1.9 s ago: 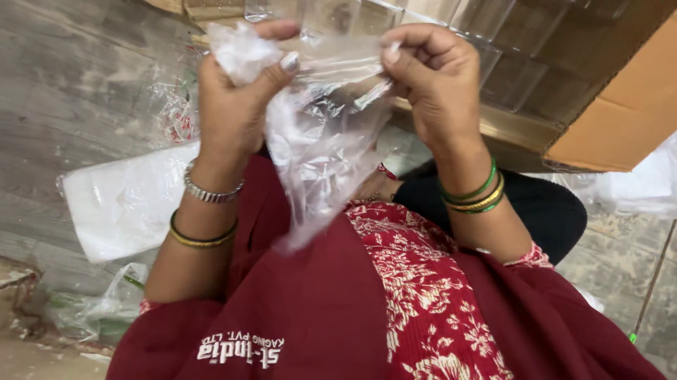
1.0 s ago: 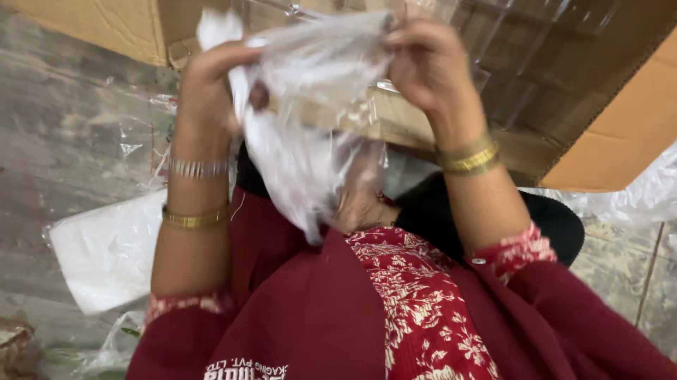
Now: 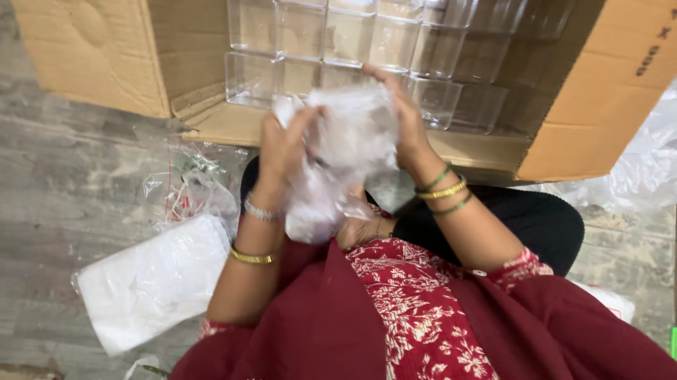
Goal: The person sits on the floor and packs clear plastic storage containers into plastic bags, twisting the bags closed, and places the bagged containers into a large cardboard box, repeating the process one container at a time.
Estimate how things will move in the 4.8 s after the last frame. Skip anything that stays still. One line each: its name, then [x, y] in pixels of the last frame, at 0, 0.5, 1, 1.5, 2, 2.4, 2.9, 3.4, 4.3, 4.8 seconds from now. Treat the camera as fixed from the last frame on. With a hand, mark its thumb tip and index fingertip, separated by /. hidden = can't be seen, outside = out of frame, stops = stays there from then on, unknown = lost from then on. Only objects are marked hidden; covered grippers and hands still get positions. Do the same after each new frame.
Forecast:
bunch of thin plastic bags: [309, 201] [353, 229] [314, 183] [266, 138] [323, 154] [362, 163] [357, 179] [353, 181] [330, 184] [310, 154]
clear plastic bag: [354, 127] [433, 239] hidden hidden hidden hidden hidden hidden hidden hidden
clear plastic container: [354, 135] [443, 263] hidden hidden hidden hidden hidden hidden hidden hidden
clear plastic bag: hidden hidden hidden hidden hidden hidden hidden [375, 152] [309, 24] [334, 42]
clear plastic container: [252, 80] [252, 80] [252, 80] [263, 73] [349, 83] [350, 84] [350, 85] [351, 86] [351, 86] [341, 88]
left hand: [313, 109]/[320, 118] [397, 166]/[382, 165] [284, 108]/[284, 105] [285, 82]/[250, 62] [377, 80]/[328, 61] [368, 84]/[373, 77] [346, 125]/[337, 103] [348, 135]/[334, 118] [308, 74]/[319, 76] [316, 71]/[306, 74]
right hand: [385, 93]/[367, 77] [489, 215]/[450, 205] [655, 254]/[647, 279] [655, 215]/outside outside [454, 129]/[454, 115] [402, 122]/[394, 122] [400, 122]/[394, 113] [433, 37]/[436, 32] [369, 69]/[365, 61]

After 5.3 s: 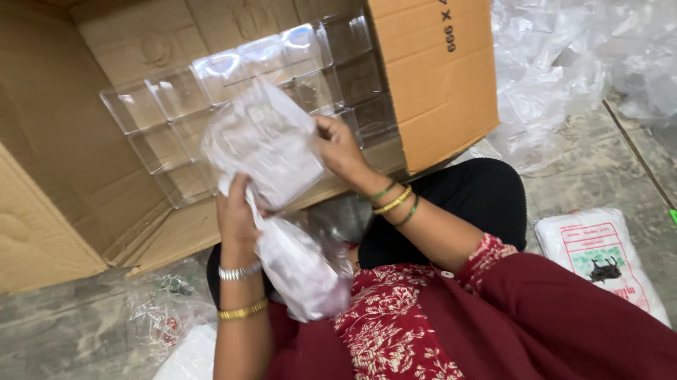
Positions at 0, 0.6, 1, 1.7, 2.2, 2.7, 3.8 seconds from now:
bunch of thin plastic bags: [298, 266] [338, 270] [331, 261] [316, 261] [224, 239] [195, 194] [112, 90]
clear plastic bag: [262, 142] [404, 266] [533, 144] hidden hidden hidden hidden
clear plastic container: [273, 156] [408, 278] [535, 154] hidden hidden hidden hidden
clear plastic container: [220, 77] [220, 77] [220, 77] [220, 77] [220, 77] [220, 77] [205, 37]
clear plastic container: [264, 61] [264, 61] [264, 61] [264, 61] [264, 61] [251, 41] [237, 24]
left hand: [243, 171]/[252, 171] [346, 204]/[340, 210] [323, 196]/[317, 193] [276, 210]/[272, 211] [192, 179]/[182, 184] [201, 115]/[188, 99] [193, 53]/[175, 15]
right hand: [309, 141]/[298, 121] [402, 231]/[377, 230] [570, 161]/[579, 157] [581, 98]/[582, 89] [210, 42]/[204, 26] [262, 40]/[261, 15] [269, 31]/outside

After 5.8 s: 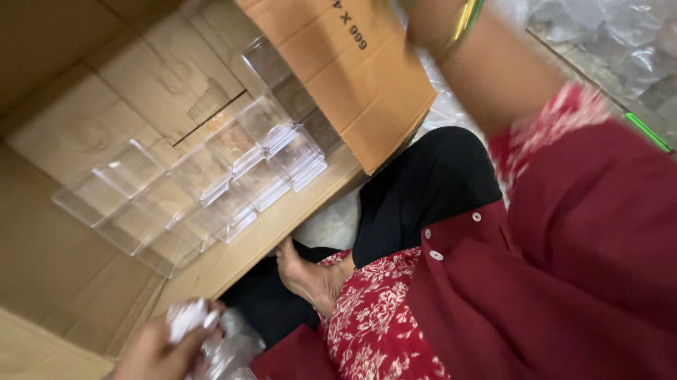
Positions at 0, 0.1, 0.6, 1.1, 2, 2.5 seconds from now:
bunch of thin plastic bags: [217, 343] [233, 346] [270, 287] [274, 274] [257, 223] [258, 231]
large cardboard box: [185, 153] [185, 153] [229, 158] [225, 148] [220, 127] [220, 127]
clear plastic container: [267, 63] [267, 63] [267, 63] [267, 63] [271, 46] [243, 33]
left hand: [203, 331]/[209, 317] [225, 291]/[232, 287] [206, 225]/[218, 216] [226, 211]/[230, 209] [223, 188]/[221, 190] [224, 194]/[223, 198]
right hand: [263, 68]/[237, 18] [271, 116]/[240, 84] [468, 35]/outside [399, 33]/outside [279, 21]/[260, 10] [241, 15]/outside

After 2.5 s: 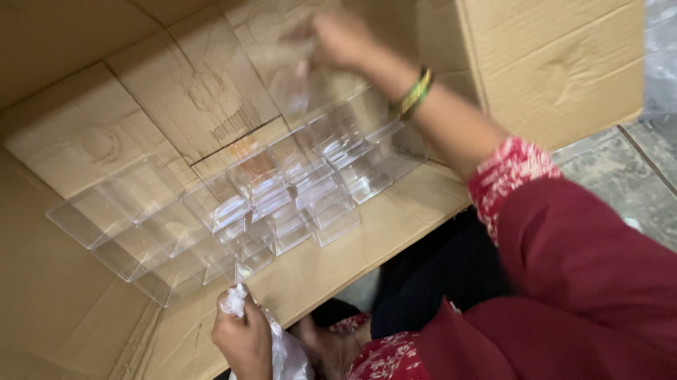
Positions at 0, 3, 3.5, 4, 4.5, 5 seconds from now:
bunch of thin plastic bags: [280, 346] outside outside outside outside outside
large cardboard box: [254, 164] [254, 164] [254, 164] [254, 164] [254, 164] [253, 230]
left hand: [244, 292]/[243, 293] outside/[296, 368] [312, 371]/[300, 357] [321, 354]/[305, 342] [331, 362]/[318, 351] [369, 356]/[363, 346]
right hand: [299, 75]/[282, 38] [342, 375]/[334, 359] unknown

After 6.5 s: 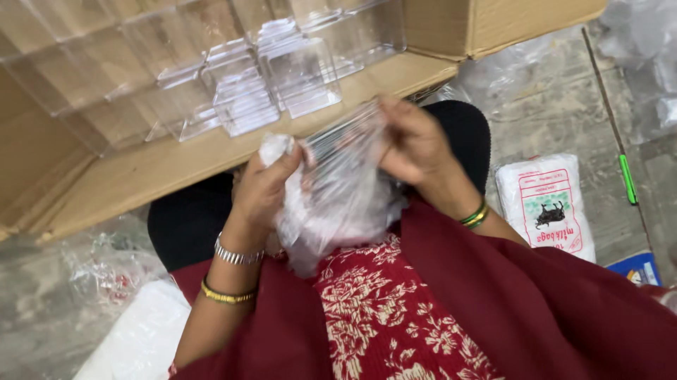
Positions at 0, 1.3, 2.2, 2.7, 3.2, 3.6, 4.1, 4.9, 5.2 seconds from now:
bunch of thin plastic bags: [317, 216] [337, 195] [356, 180] [297, 188] [308, 196] [307, 175] [288, 151] [285, 195] [311, 215]
clear plastic container: [304, 76] [421, 205] [510, 130] [541, 104] stops
clear plastic bag: [347, 164] [402, 185] [497, 130] [544, 103] stops
clear plastic bag: hidden hidden hidden [300, 134] [325, 168] [326, 146] [295, 85] [313, 141] [362, 185]
clear plastic container: hidden [293, 74] [293, 74] [293, 74] [293, 74] [293, 74] [282, 56] [314, 135] [363, 205]
left hand: [286, 142]/[295, 141] [350, 136]/[348, 148] [324, 120]/[332, 100] [261, 150]/[248, 93] [293, 148]/[274, 141] [275, 104]/[281, 102] [254, 66]/[243, 73] [259, 92]/[255, 79] [306, 117]/[315, 125]
right hand: [379, 108]/[373, 116] [410, 177]/[385, 170] [546, 84]/[564, 81] [302, 129]/[297, 103] [324, 129]/[322, 119] [330, 85]/[324, 102] [315, 36]/[303, 8] [345, 59]/[337, 47] [370, 111]/[351, 96]

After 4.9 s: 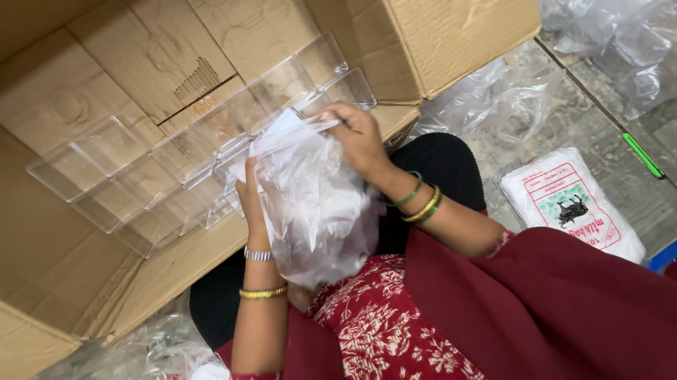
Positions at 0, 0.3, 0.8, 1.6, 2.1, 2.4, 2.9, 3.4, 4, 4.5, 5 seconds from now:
bunch of thin plastic bags: [301, 248] [325, 260] [348, 249] [333, 258] [283, 274] [283, 270] [276, 269] [279, 279] [305, 298] [305, 289] [319, 258]
clear plastic container: [253, 177] [253, 177] [253, 177] [253, 177] [253, 177] [253, 177] [246, 200] [286, 256] [313, 262] [346, 266] [485, 132]
clear plastic bag: [315, 195] [364, 222] [461, 131] [483, 118] [483, 118] [483, 118] [483, 118] [483, 118] [483, 118] [483, 118] hidden
clear plastic container: [317, 190] [373, 241] [466, 135] [483, 123] [483, 123] [483, 123] [483, 123] [483, 123] [483, 123] [483, 123] hidden
clear plastic bag: hidden hidden hidden hidden [295, 253] [288, 232] [252, 208] [298, 267] [323, 263] [346, 262] [483, 120]
left hand: [262, 168]/[258, 158] [302, 177]/[312, 182] [333, 198]/[323, 178] [299, 214]/[285, 196] [244, 236]/[239, 235] [222, 238]/[236, 238] [215, 215]/[212, 223] [217, 245]/[228, 245] [252, 245]/[258, 235] [299, 222]/[302, 230] [312, 205]/[301, 198]
right hand: [325, 123]/[316, 116] [356, 158]/[337, 150] [493, 125]/[474, 115] [333, 196]/[330, 186] [280, 223]/[278, 218] [273, 168]/[278, 185] [250, 181]/[239, 171] [268, 218]/[240, 195] [310, 211]/[299, 201] [340, 203]/[319, 221] [510, 142]/[505, 130]

